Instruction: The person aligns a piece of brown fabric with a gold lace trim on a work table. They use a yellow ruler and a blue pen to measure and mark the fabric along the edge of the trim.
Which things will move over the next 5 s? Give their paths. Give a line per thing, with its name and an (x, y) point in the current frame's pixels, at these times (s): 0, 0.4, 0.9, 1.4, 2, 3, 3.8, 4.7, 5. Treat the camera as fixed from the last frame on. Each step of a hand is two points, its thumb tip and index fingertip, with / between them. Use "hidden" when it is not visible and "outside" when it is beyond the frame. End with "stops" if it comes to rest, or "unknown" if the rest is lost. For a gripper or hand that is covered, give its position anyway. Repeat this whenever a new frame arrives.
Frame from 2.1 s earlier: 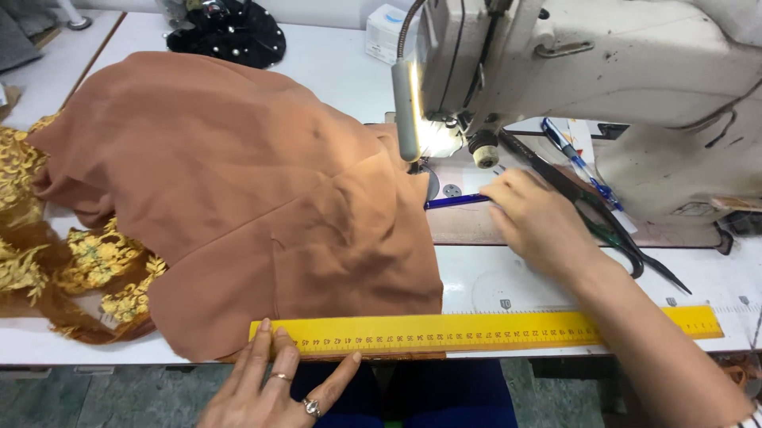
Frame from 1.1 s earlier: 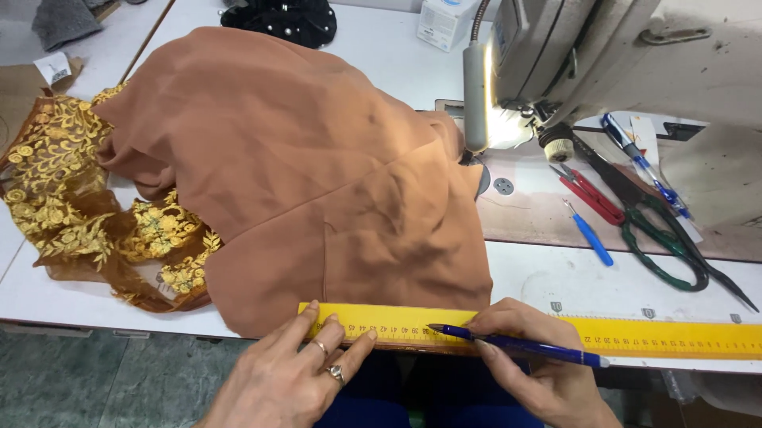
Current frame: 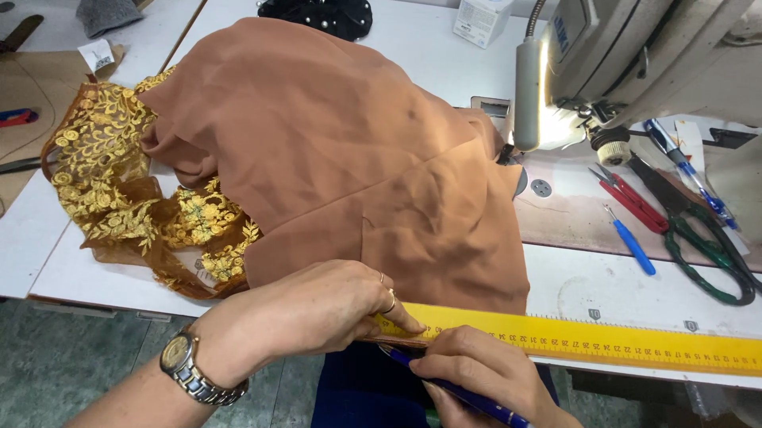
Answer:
dark blue pen: (462, 391) (454, 389) (451, 388) (453, 389) (447, 392) (460, 389) (469, 390) (552, 342) (538, 321)
right hand: (420, 379)/(411, 367) (413, 371)/(406, 363) (412, 371)/(404, 362) (420, 373)/(413, 366) (419, 378)/(412, 369) (435, 390)/(427, 371) (447, 384)/(436, 371) (513, 338)/(497, 328) (505, 314)/(497, 313)

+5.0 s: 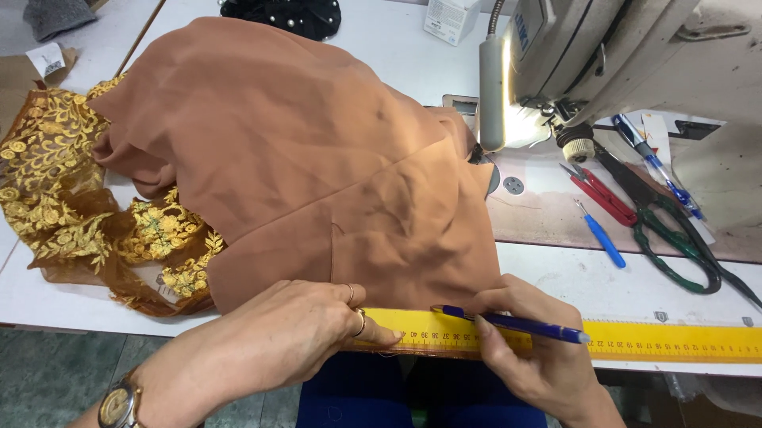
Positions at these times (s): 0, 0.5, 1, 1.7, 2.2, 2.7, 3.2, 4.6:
dark blue pen: (512, 323) (534, 316) (505, 367) (445, 396) (461, 398) (486, 400) (484, 399) (530, 400)
left hand: (344, 338)/(397, 341) (350, 337)/(396, 342) (357, 333)/(398, 343) (355, 335)/(397, 339) (354, 336)/(398, 342) (359, 336)/(396, 342) (363, 336)/(397, 342) (378, 348)/(403, 344)
right hand: (479, 318)/(472, 317) (495, 310)/(484, 308) (468, 362)/(456, 349) (410, 382)/(398, 372) (427, 384)/(420, 380) (454, 392)/(447, 381) (451, 391)/(446, 383) (489, 393)/(481, 378)

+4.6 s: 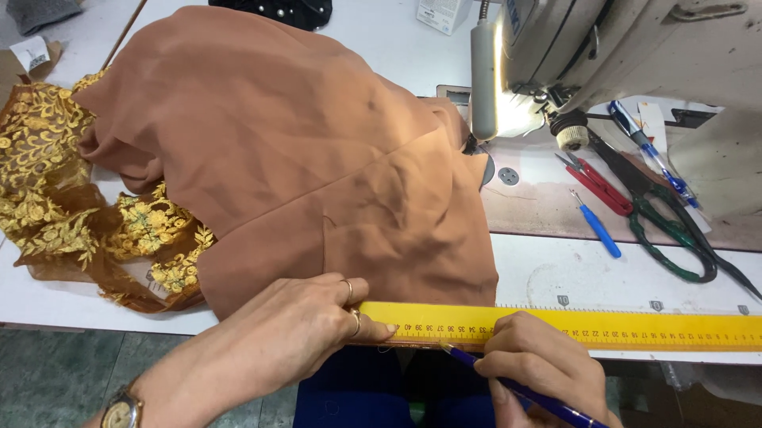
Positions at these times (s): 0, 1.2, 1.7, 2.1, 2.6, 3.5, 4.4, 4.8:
dark blue pen: (524, 390) (497, 398) (508, 397) (515, 396) (538, 395) (540, 391) (558, 394) (559, 393)
left hand: (372, 340)/(397, 336) (401, 342)/(443, 347) (416, 344)/(445, 348) (403, 340)/(449, 344) (406, 340)/(451, 342) (404, 340)/(451, 336) (389, 332)/(456, 334) (392, 334)/(457, 334)
right hand: (482, 383)/(475, 369) (470, 390)/(466, 382) (479, 389)/(474, 379) (487, 390)/(482, 378) (500, 384)/(496, 375) (505, 381)/(501, 371) (522, 382)/(514, 372) (522, 381)/(516, 371)

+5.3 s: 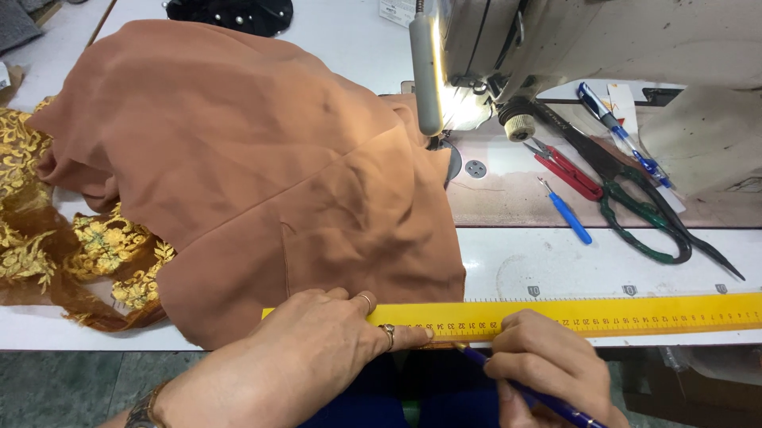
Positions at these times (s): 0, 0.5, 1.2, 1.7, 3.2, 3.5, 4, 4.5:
yellow ruler: (520, 320) (517, 319) (517, 319) (517, 319) (522, 333) (558, 332) (633, 217) (691, 238)
dark blue pen: (531, 389) (516, 390) (519, 390) (526, 390) (577, 320) (630, 325) (761, 297) (671, 198)
left hand: (364, 341)/(431, 334) (374, 342)/(439, 334) (376, 345)/(443, 332) (379, 343)/(445, 332) (340, 361)/(356, 306) (347, 361)/(344, 288) (276, 314)/(255, 271) (287, 312)/(270, 278)
right hand: (492, 377)/(488, 372) (483, 381)/(481, 376) (491, 378)/(489, 381) (499, 383)/(497, 379) (542, 359)/(536, 311) (596, 362)/(585, 309) (697, 309)/(715, 266) (625, 209)/(649, 177)

